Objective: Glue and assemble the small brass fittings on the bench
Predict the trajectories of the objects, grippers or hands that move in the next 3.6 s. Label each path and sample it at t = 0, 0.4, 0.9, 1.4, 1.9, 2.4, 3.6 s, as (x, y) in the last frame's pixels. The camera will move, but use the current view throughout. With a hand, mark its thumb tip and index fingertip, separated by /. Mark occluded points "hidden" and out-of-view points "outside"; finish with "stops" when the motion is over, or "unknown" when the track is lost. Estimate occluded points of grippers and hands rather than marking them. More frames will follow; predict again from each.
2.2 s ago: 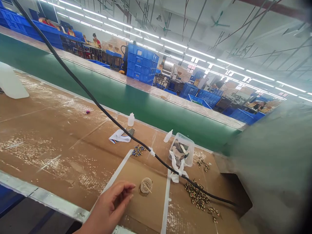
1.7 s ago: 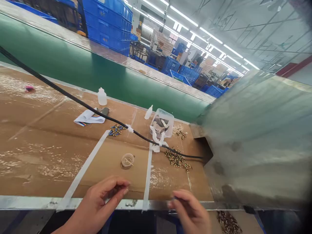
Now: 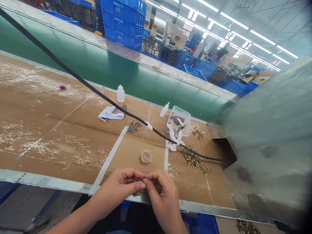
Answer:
wooden toothpick: (148, 159) (150, 161) (150, 160) (146, 166) (146, 165) (142, 170) (152, 162)
small blue insert: (143, 180) (139, 164) (138, 165) stops
left hand: (148, 187)/(147, 181) (136, 165)/(139, 163) (136, 167)/(140, 165) (136, 167)/(140, 165) (137, 167)/(141, 167) (136, 168)/(140, 166) (136, 169)/(135, 166)
right hand: (148, 180)/(145, 180) (157, 168)/(156, 164) (156, 163)/(154, 165) (159, 168)/(156, 172) (157, 167)/(155, 170) (152, 178)/(148, 179) (162, 165)/(160, 168)

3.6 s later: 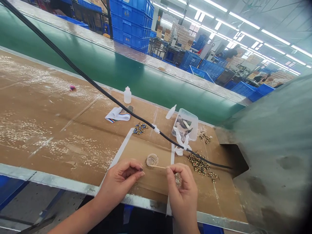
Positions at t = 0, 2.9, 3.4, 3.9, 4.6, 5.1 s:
small blue insert: (142, 171) hidden hidden hidden (148, 179) (148, 180)
small brass fitting: hidden hidden (192, 173) (187, 177) (178, 184) (158, 186)
right hand: (169, 170)/(167, 173) (208, 181)/(202, 174) (197, 178)/(191, 173) (190, 179)/(186, 177) (181, 186)/(177, 182) (159, 189)/(157, 186)

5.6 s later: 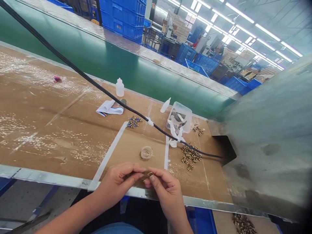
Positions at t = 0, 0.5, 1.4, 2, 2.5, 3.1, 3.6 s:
small blue insert: (144, 173) (145, 174) (146, 176) (145, 181) stops
small brass fitting: (151, 174) (150, 175) (148, 176) (148, 179) stops
left hand: (141, 174)/(147, 174) (141, 174)/(145, 175) (139, 176)/(146, 177) (138, 182)/(146, 184) (138, 180)/(143, 187) stops
right hand: (151, 177)/(147, 172) (150, 177)/(150, 178) (149, 179)/(148, 181) (148, 181)/(149, 187) stops

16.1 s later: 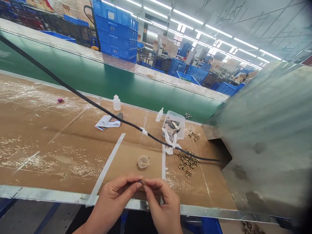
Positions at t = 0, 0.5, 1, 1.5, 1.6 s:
wooden toothpick: (146, 164) (146, 164) (146, 164) (142, 170) (141, 170)
small blue insert: (142, 182) (133, 169) stops
left hand: (140, 183)/(143, 180) (134, 172)/(134, 169) (133, 172)/(135, 170) stops
right hand: (149, 188)/(146, 185) (151, 166)/(149, 166) (151, 166)/(150, 168) (153, 170)/(152, 174) (152, 170)/(150, 174)

